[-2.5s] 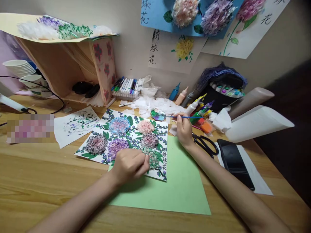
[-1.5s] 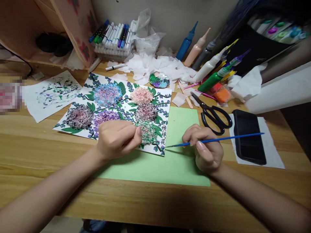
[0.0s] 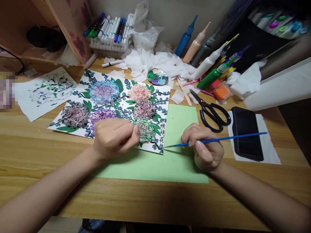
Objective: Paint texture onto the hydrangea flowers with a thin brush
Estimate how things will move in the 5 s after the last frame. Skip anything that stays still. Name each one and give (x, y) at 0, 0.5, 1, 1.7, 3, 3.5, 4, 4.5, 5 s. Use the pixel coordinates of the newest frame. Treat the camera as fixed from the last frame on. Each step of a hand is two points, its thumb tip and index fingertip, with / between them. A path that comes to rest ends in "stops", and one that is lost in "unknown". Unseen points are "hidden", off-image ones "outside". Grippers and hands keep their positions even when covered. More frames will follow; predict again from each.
thin blue paintbrush: (215, 140) (211, 139) (212, 140) (199, 132) (214, 131) (200, 54) (179, 63) (182, 60) (193, 44)
left hand: (136, 127)/(123, 144) (135, 127)/(123, 144) (135, 127)/(123, 144) (135, 128)/(122, 144) (89, 105)/(76, 131) (23, 81)/(28, 115) (21, 82)/(20, 114) outside outside
right hand: (195, 141)/(190, 146) (193, 143)/(188, 149) (194, 143)/(189, 149) (185, 135)/(177, 140) (198, 130)/(192, 131) (192, 53)/(178, 67) (174, 59)/(168, 73) (173, 61)/(169, 70) (176, 49)/(166, 60)

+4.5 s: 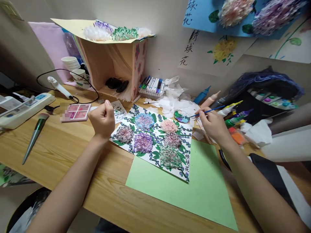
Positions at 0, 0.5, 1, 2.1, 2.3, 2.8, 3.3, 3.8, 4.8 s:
thin blue paintbrush: (207, 112) (217, 110) (160, 156) (156, 154) (181, 135) (198, 107) (193, 113) (151, 145) (152, 144)
left hand: (108, 102)/(106, 119) (100, 99)/(100, 117) (101, 98)/(99, 117) (102, 99)/(100, 118) (103, 99)/(101, 118) (119, 108)/(108, 122) (108, 99)/(103, 118) (101, 97)/(102, 116) (102, 97)/(101, 116)
right hand: (200, 111)/(196, 115) (206, 109)/(198, 112) (148, 156)/(142, 156) (147, 156)/(142, 156) (166, 132)/(159, 133) (192, 108)/(189, 115) (184, 113)/(178, 116) (143, 148)/(138, 149) (145, 147)/(140, 149)

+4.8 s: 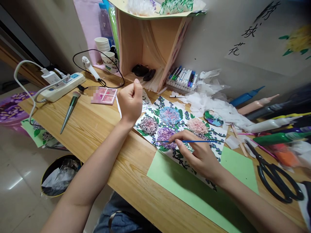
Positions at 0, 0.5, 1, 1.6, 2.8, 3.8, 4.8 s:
thin blue paintbrush: (187, 141) (199, 133) (192, 120) (156, 132) (228, 102) (238, 107) (227, 102)
left hand: (143, 78)/(135, 101) (132, 76)/(130, 99) (128, 75)/(126, 96) (123, 71)/(122, 94) (134, 77)/(131, 98) (167, 108)/(157, 120) (166, 106)/(157, 120)
right hand: (177, 142)/(170, 143) (189, 134)/(181, 132) (181, 119)/(173, 119) (147, 130)/(142, 130) (220, 100)/(206, 105) (241, 99)/(233, 109) (230, 98)/(219, 105)

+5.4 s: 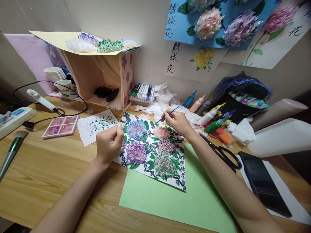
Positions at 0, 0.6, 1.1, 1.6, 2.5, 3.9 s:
thin blue paintbrush: (168, 114) (168, 114) (167, 114) (172, 113) (182, 110) (172, 113)

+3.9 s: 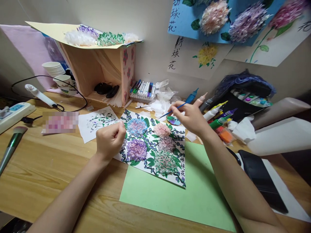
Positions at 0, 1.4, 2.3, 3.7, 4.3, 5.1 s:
thin blue paintbrush: (174, 110) (216, 137) (211, 138) (213, 137) (218, 139) (214, 140)
right hand: (172, 109)/(170, 115) (211, 136)/(206, 136) (206, 137)/(201, 138) (210, 136)/(204, 137) (212, 138)/(207, 138) (209, 139)/(204, 140)

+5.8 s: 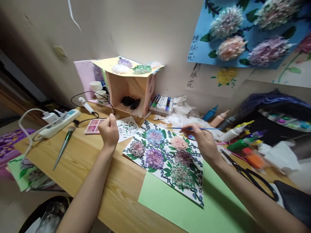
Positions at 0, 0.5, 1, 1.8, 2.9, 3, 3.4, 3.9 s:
thin blue paintbrush: (192, 128) (134, 123) (124, 123) (124, 124) (213, 109) (216, 120) (214, 130) (211, 132)
left hand: (111, 115)/(112, 127) (115, 124)/(113, 124) (115, 125)/(112, 123) (115, 125)/(112, 124) (131, 122)/(135, 131) (148, 133)/(150, 138) (163, 154)/(170, 142) (160, 151)/(168, 140)
right hand: (193, 126)/(182, 129) (131, 128)/(128, 130) (121, 123)/(122, 129) (121, 124)/(123, 129) (207, 107)/(197, 114) (219, 115)/(209, 122) (212, 128)/(204, 133) (209, 129)/(203, 133)

